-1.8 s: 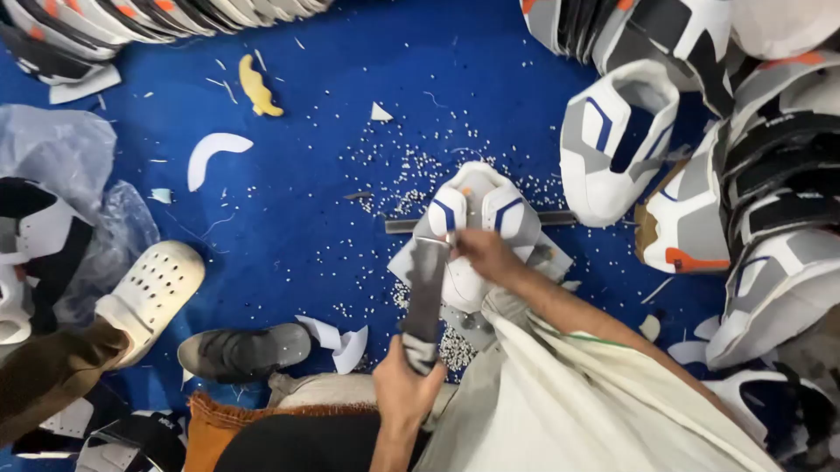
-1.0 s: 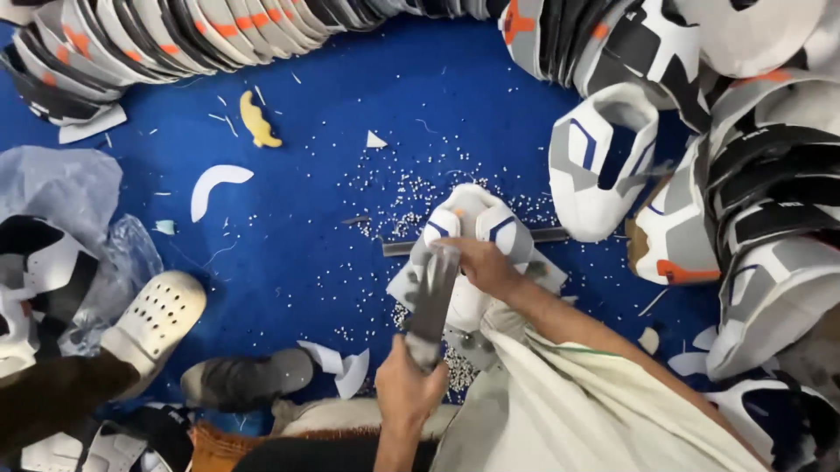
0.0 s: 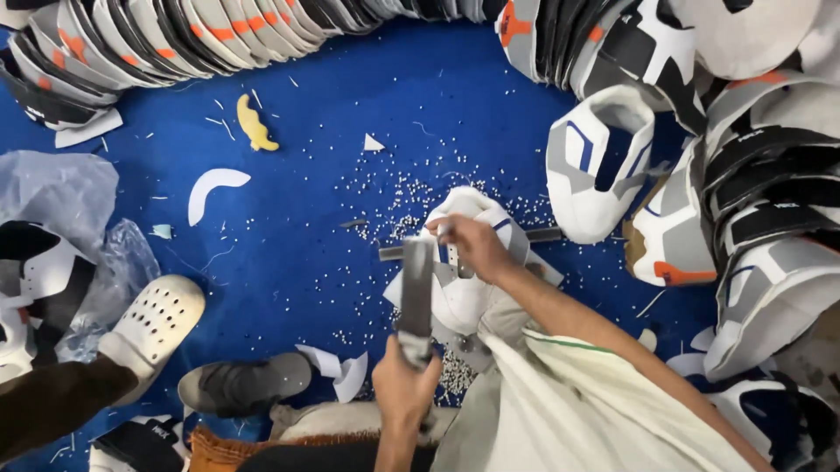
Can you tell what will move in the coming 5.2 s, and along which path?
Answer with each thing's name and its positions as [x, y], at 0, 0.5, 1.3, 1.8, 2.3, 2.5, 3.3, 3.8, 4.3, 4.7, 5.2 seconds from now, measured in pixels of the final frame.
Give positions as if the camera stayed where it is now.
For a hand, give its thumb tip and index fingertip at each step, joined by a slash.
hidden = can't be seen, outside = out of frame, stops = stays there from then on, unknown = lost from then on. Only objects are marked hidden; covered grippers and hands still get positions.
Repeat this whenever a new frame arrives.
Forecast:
flat metal striking bar with taped handle: [416, 302] [390, 356] [436, 388] [436, 388] [436, 388] [436, 388] [430, 390] [427, 391] [337, 440] [401, 337] [455, 321]
small metal hole punch: [444, 233] [441, 220] [524, 226] [591, 193] [527, 287] [513, 209] [504, 268] [472, 254] [468, 274] [477, 235] [474, 250]
white and grey shoe upper with blue stripes: [466, 260] [466, 260] [484, 250] [403, 222] [153, 133] stops
white and grey shoe upper with blue stripes: [597, 164] [597, 164] [597, 164] [594, 172] [470, 299] [473, 229] [465, 264] stops
left hand: [434, 352]/[410, 345] [413, 346]/[406, 343] [433, 262]/[403, 253] [388, 334]/[378, 319] [427, 311]/[435, 281] [430, 233]/[442, 202] [470, 360]/[474, 323] [434, 458]/[398, 398] [442, 437]/[408, 406] [443, 388]/[417, 373] [460, 383]/[437, 367]
right hand: [449, 230]/[436, 221] [439, 226]/[431, 215] [517, 231]/[508, 219] [580, 195]/[586, 184] [503, 308]/[476, 272] [487, 226]/[478, 191] [504, 279]/[491, 273] [469, 262]/[466, 262] [465, 283]/[450, 268] [475, 237]/[470, 244] [472, 279]/[464, 272]

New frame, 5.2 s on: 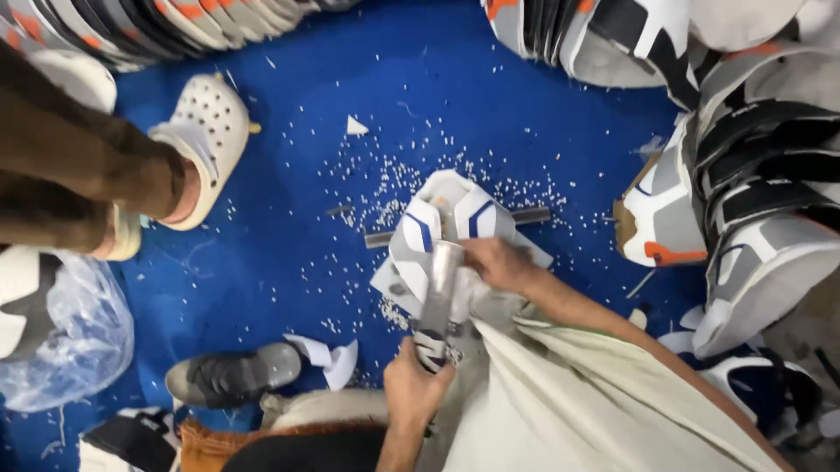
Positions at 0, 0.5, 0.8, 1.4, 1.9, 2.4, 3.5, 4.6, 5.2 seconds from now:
flat metal striking bar with taped handle: [438, 302] [428, 294] [386, 374] [436, 278] [359, 434] [339, 339] [394, 303] [351, 344] [319, 466]
small metal hole punch: [458, 228] [455, 243] [445, 219] [452, 204] [457, 191] [428, 233] [426, 234] [433, 202] [426, 198]
left hand: [444, 364]/[421, 349] [443, 352]/[419, 335] [434, 347]/[404, 330] [441, 335]/[415, 320] [438, 363]/[406, 346] [404, 384]/[371, 371] [421, 357]/[393, 342] [416, 362]/[384, 349] [402, 387]/[365, 374]
right hand: [456, 257]/[448, 250] [459, 244]/[450, 233] [451, 224]/[442, 223] [458, 218]/[444, 212] [455, 204]/[451, 201] [430, 239]/[426, 241] [424, 239]/[414, 233] [425, 205]/[420, 207] [422, 204]/[417, 203]

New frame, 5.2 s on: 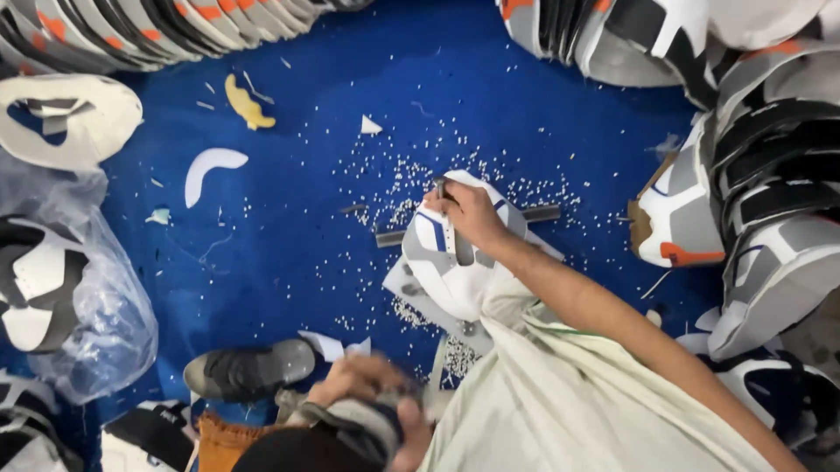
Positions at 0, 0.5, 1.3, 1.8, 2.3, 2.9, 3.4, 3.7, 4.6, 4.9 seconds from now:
flat metal striking bar with taped handle: [335, 443] [411, 390] [434, 375] [434, 375] [434, 375] [434, 379] [434, 381] [411, 385] [395, 337] [357, 447]
small metal hole punch: [441, 193] [533, 185] [524, 196] [699, 238] [533, 207] [496, 229] [474, 242] [470, 241] [475, 228] [476, 227]
white and grey shoe upper with blue stripes: [462, 246] [462, 246] [463, 210] [139, 207] [77, 306] stops
white and grey shoe upper with blue stripes and orange heel: [680, 207] [680, 207] [680, 207] [675, 203] [451, 248] [465, 237] [471, 246] stops
left hand: [414, 374]/[379, 360] [419, 447]/[375, 414] [436, 228]/[391, 216] [298, 266]/[275, 270] [406, 250]/[402, 234] [449, 323]/[462, 285] [443, 443]/[407, 377] [424, 452]/[383, 394] [445, 382]/[416, 366] [449, 415]/[417, 401]
right hand: [437, 199]/[433, 198] [535, 174]/[524, 176] [533, 208]/[521, 198] [667, 234]/[689, 209] [495, 234]/[510, 178] [513, 281]/[486, 254] [472, 250]/[469, 251] [473, 250]/[463, 248] [472, 234]/[467, 237] [475, 240]/[467, 239]

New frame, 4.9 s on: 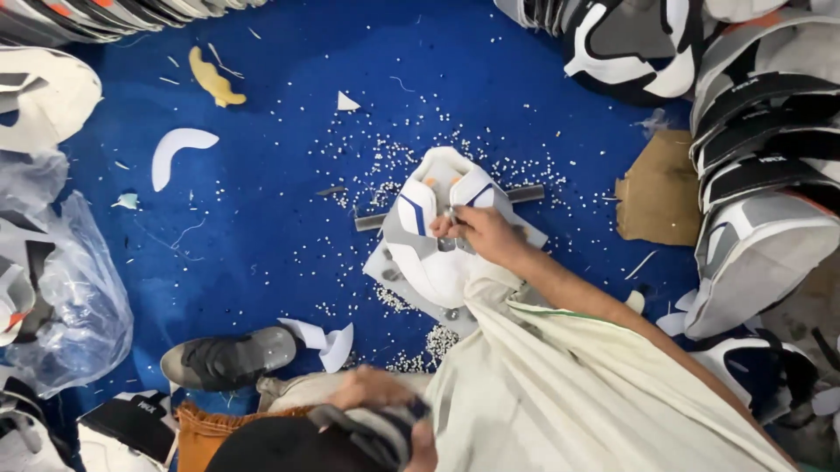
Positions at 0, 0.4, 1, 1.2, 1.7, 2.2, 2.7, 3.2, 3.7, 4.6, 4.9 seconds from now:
flat metal striking bar with taped handle: [335, 443] [362, 319] [357, 373] [424, 279] [376, 419] [326, 417] [367, 316] [357, 443] [340, 446] [348, 299] [411, 277]
small metal hole punch: [451, 218] [452, 198] [453, 200] [452, 223] [455, 190] [457, 179] [443, 205] [425, 234] [427, 217] [424, 198] [423, 193]
left hand: [428, 405]/[395, 393] [436, 362]/[403, 343] [436, 343]/[396, 322] [444, 338]/[415, 324] [438, 372]/[402, 362] [431, 360]/[393, 339] [417, 359]/[392, 349] [418, 388]/[379, 366] [419, 416]/[384, 388] [412, 348]/[386, 342] [421, 335]/[399, 337]
right hand: [451, 230]/[443, 230] [451, 210]/[443, 213] [454, 210]/[447, 216] [456, 226]/[445, 221] [454, 197]/[445, 198] [455, 184]/[447, 186] [440, 206]/[431, 208] [425, 240]/[418, 241] [424, 226]/[417, 228] [420, 205]/[413, 210] [429, 232]/[415, 225]

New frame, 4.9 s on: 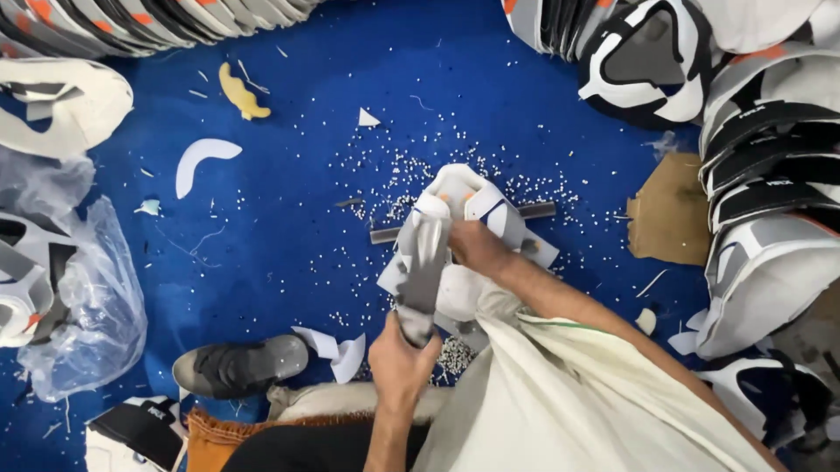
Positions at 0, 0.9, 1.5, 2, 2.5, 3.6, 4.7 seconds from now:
flat metal striking bar with taped handle: [423, 278] [292, 426] [398, 366] [414, 364] stops
small metal hole punch: [437, 197] [434, 182] [534, 190] [467, 294] [469, 293] [492, 267] [473, 227]
white and grey shoe upper with blue stripes and orange heel: [459, 240] [459, 240] [459, 240] [459, 240] [459, 240] [457, 243] [26, 292]
black and white shoe upper: [644, 62] [644, 62] [644, 62] [644, 62] [644, 62] [644, 62] [455, 245]
left hand: [430, 336]/[408, 337] [413, 381]/[370, 364] [409, 423]/[369, 399] [447, 346]/[451, 341] [457, 351]/[457, 346] [424, 307]/[399, 283] [479, 322]/[506, 291]
right hand: [441, 236]/[427, 228] [433, 189]/[428, 193] [539, 184]/[527, 184] [465, 304]/[462, 312] [468, 303]/[464, 307] [487, 276]/[478, 280] [462, 234]/[459, 216]

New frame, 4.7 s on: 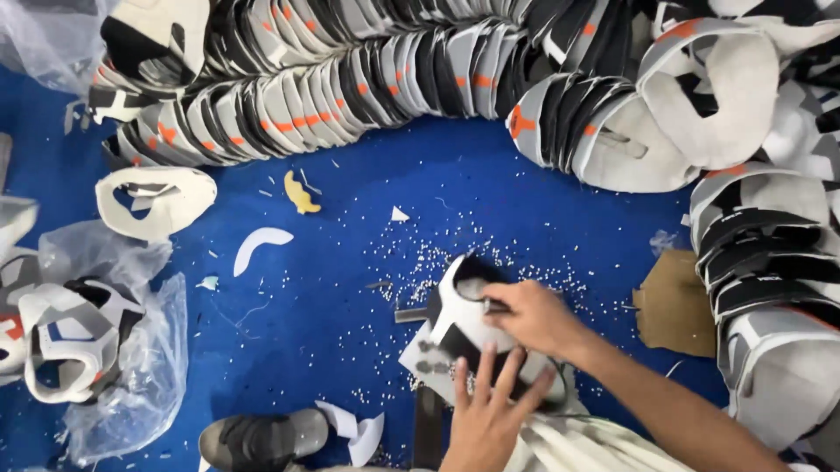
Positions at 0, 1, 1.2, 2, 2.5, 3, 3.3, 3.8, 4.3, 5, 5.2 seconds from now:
flat metal striking bar with taped handle: [428, 430] [428, 430] [428, 430] [441, 416] [425, 443] [465, 392] [443, 396] outside outside [464, 363] [415, 397]
small metal hole punch: [496, 307] [533, 264] [530, 273] [521, 298] [497, 312] [492, 333] [505, 303] [493, 325] [505, 307] [502, 301] [502, 279]
black and white shoe upper: [479, 321] [480, 279] [479, 263] [487, 319] stops
left hand: [501, 400]/[526, 370] [447, 274]/[443, 257] [456, 303]/[461, 278] outside/[463, 419] outside/[414, 457] [481, 455]/[456, 434] [472, 457]/[445, 434] [470, 449]/[442, 438] [472, 448]/[447, 435] [481, 427]/[453, 405] [475, 417]/[443, 393]
right hand: [486, 313]/[483, 297] [506, 283]/[498, 256] [518, 271]/[494, 243] [514, 315]/[506, 308] [492, 324]/[494, 325] [493, 339]/[479, 324] [501, 302]/[494, 305] [492, 327]/[485, 325] [496, 309]/[487, 306] [501, 304]/[492, 298] [497, 276]/[492, 280]

